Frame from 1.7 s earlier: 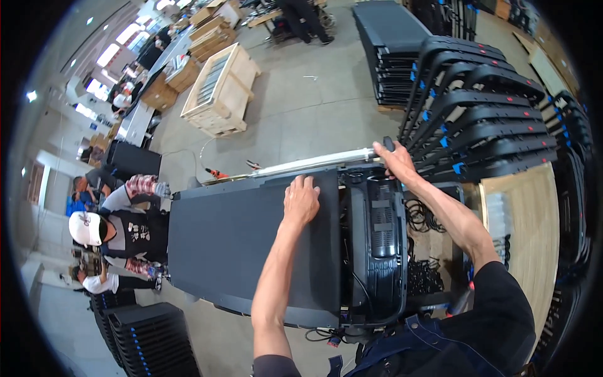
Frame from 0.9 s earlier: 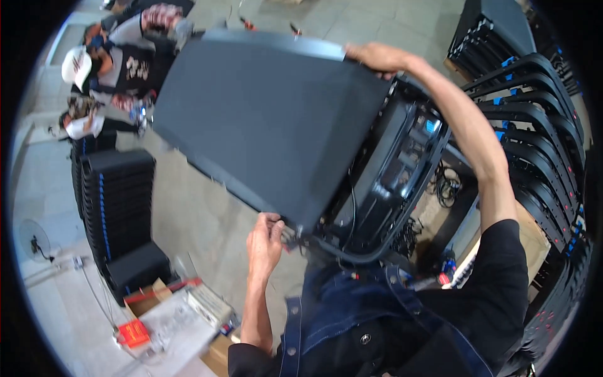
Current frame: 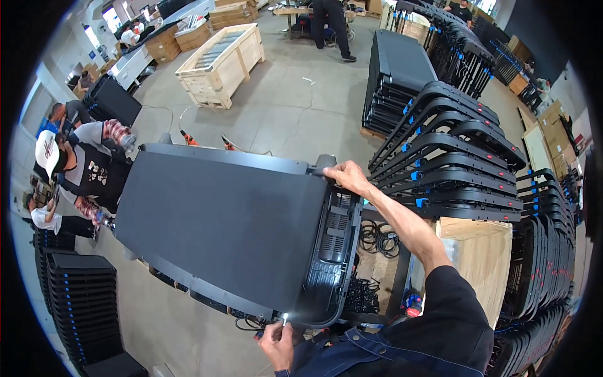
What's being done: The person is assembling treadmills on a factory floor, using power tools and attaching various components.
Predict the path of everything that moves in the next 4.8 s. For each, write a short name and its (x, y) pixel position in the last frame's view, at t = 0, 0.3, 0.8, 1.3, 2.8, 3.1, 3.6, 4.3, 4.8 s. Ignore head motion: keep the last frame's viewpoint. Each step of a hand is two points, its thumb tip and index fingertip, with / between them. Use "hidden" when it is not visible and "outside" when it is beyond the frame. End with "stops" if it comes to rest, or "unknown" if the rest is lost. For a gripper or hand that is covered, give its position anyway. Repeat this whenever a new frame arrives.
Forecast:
black treadmill deck: (236, 231) (243, 232) (245, 230) (257, 229) stops
blue and red cordless drill with long bit: (413, 303) (413, 303) (413, 303) (413, 303) (413, 303) (413, 303) (413, 303) (413, 303) (406, 320)
left hand: (285, 325)/(281, 323) (292, 317)/(288, 316) (285, 313)/(278, 306) (282, 311)/(279, 310) (277, 308)/(287, 306) (278, 308)/(287, 305) (277, 311)/(286, 306) stops
right hand: (327, 170)/(335, 181) (326, 158)/(333, 166) (355, 181)/(357, 178) (352, 283)/(351, 274) (310, 322)/(311, 318) (312, 323)/(313, 317) (301, 323)/(301, 313) (360, 324)/(368, 319) (391, 324)/(401, 324)

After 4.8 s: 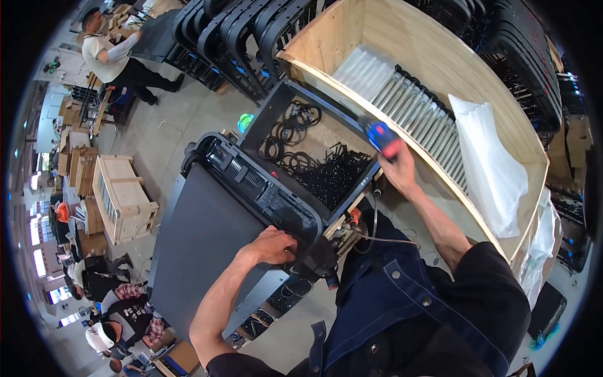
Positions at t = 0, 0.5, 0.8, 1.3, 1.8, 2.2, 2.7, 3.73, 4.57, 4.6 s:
black treadmill deck: (217, 240) (217, 240) (217, 240) (217, 240) (217, 240) (217, 240) (217, 240) (210, 253) (193, 306) (187, 302)
blue and red cordless drill with long bit: (383, 139) (379, 213) (373, 208) (363, 199) (353, 196) (355, 189) (374, 136) (382, 169) stops
left hand: (293, 259)/(291, 254) (293, 261)/(291, 255) (292, 262)/(291, 256) (290, 263)/(292, 253) (274, 241)/(267, 222) (246, 273)/(231, 269) (246, 275)/(231, 272) (240, 310)/(217, 303) outside outside
right hand: (381, 157)/(388, 146) (384, 233)/(377, 220) (380, 226)/(369, 209) (374, 218)/(366, 204) (368, 214)/(353, 203) (367, 207)/(352, 196) (371, 149)/(374, 138) (264, 289)/(262, 278) (263, 331)/(260, 325) (262, 303)/(257, 302)

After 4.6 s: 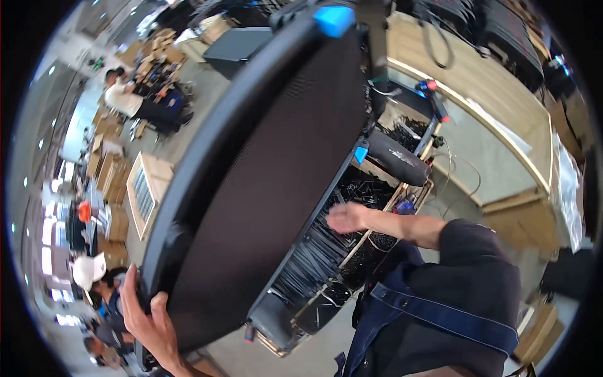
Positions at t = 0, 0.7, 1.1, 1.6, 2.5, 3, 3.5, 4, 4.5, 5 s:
black treadmill deck: (259, 179) (328, 194) (308, 197) (290, 199) (289, 184) (297, 183) stops
blue and red cordless drill with short bit: (404, 205) (404, 205) (404, 205) (404, 205) (404, 205) (393, 192) (398, 199) (417, 198) (414, 183) (399, 178)
left hand: (161, 291)/(135, 271) (217, 193)/(217, 208) (242, 232)/(235, 226) (269, 270)/(261, 268) (259, 259)/(253, 258) (263, 322)/(268, 292) (371, 221)/(368, 222) (377, 226)/(373, 224) (370, 227)/(367, 224) (360, 208)/(362, 206)
right hand: (337, 209)/(329, 216) (367, 205)/(356, 209) (361, 173)/(351, 177) (364, 167)/(357, 172) (343, 224)/(338, 219) (395, 206)/(394, 191) (403, 205)/(400, 181) (420, 189)/(410, 186) (416, 183)/(409, 178) (406, 177)/(396, 174)

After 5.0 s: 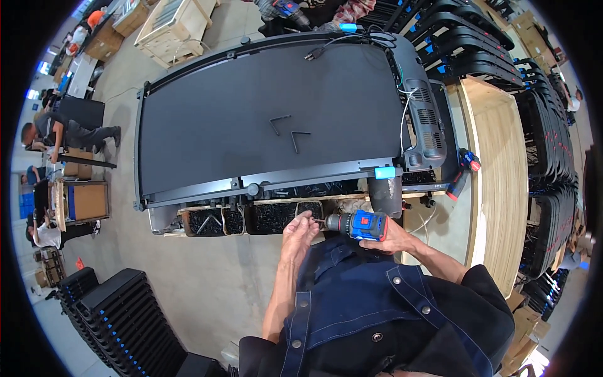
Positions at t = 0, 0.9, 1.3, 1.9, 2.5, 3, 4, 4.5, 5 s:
blue and red cordless drill with short bit: (363, 225) (363, 213) (379, 193) (413, 200) (412, 199) (408, 193) (392, 167) (385, 164) (385, 174)
black L-shaped bracket: (297, 139) (297, 139) (315, 150) (339, 167) (347, 166) (360, 167) (361, 163) stops
left hand: (305, 218)/(309, 214) (306, 189)/(312, 194) (310, 142)/(306, 133) (337, 170)/(328, 168) (341, 165)/(333, 164) (355, 159)/(356, 156) (355, 158)/(355, 152) (357, 158)/(359, 153) (319, 218)/(317, 212)
right hand: (363, 247)/(361, 232) (362, 229)/(359, 208) (368, 216)/(366, 201) (397, 217)/(401, 197) (402, 220)/(403, 196) (403, 214)/(405, 197) (405, 189)/(405, 180) (404, 181)/(403, 175) (412, 184)/(399, 167)

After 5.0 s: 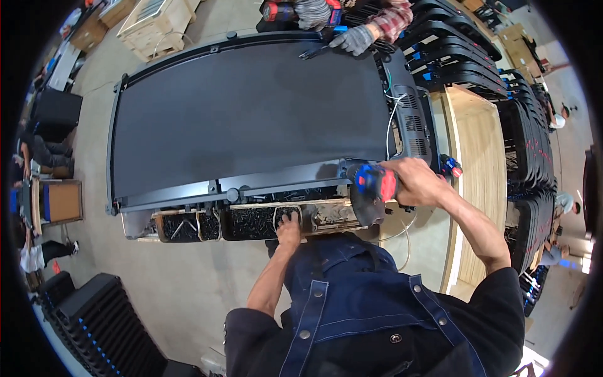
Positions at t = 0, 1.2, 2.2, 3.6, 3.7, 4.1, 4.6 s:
blue and red cordless drill with short bit: (373, 181) (374, 223) (389, 188) (329, 232) (327, 232) (329, 215) hidden
left hand: (297, 223)/(295, 217) (311, 221)/(320, 217) (353, 189)/(362, 192) (248, 201)/(231, 192) (245, 201)/(232, 194) (240, 201)/(233, 184) (210, 197)/(208, 193)
right hand: (400, 192)/(387, 174) (374, 247)/(367, 225) (392, 212)/(392, 193) (337, 253)/(345, 232) (332, 249)/(341, 229) (322, 230)/(330, 224) (285, 164)/(279, 157)

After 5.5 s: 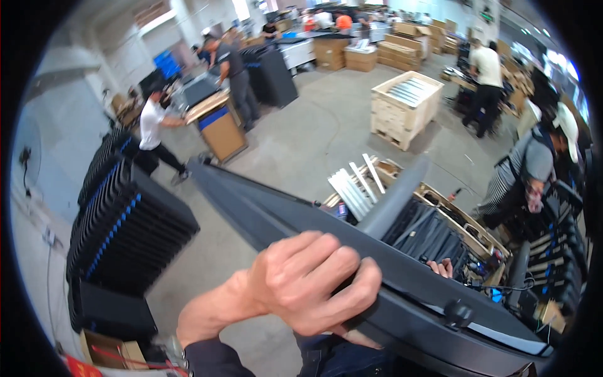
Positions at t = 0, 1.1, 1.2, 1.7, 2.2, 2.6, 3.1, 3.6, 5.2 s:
black treadmill deck: (377, 278) (243, 171) (238, 163) (215, 159) (212, 130) (213, 120) (253, 160) stops
left hand: (353, 292)/(361, 261) (196, 144)/(206, 146) (203, 144)/(211, 147) (187, 150)/(191, 152) (181, 147)/(186, 147) (187, 136)/(190, 136) (194, 148)/(197, 151) (229, 184)/(231, 188) (259, 284)/(256, 290)
right hand: (452, 268)/(447, 268) (300, 193)/(285, 189) (297, 196)/(285, 192) (262, 123)/(256, 135) (232, 105)/(231, 109) (240, 104)/(241, 110) (234, 193)/(235, 198) (214, 238)/(214, 240) (404, 278)/(412, 286)

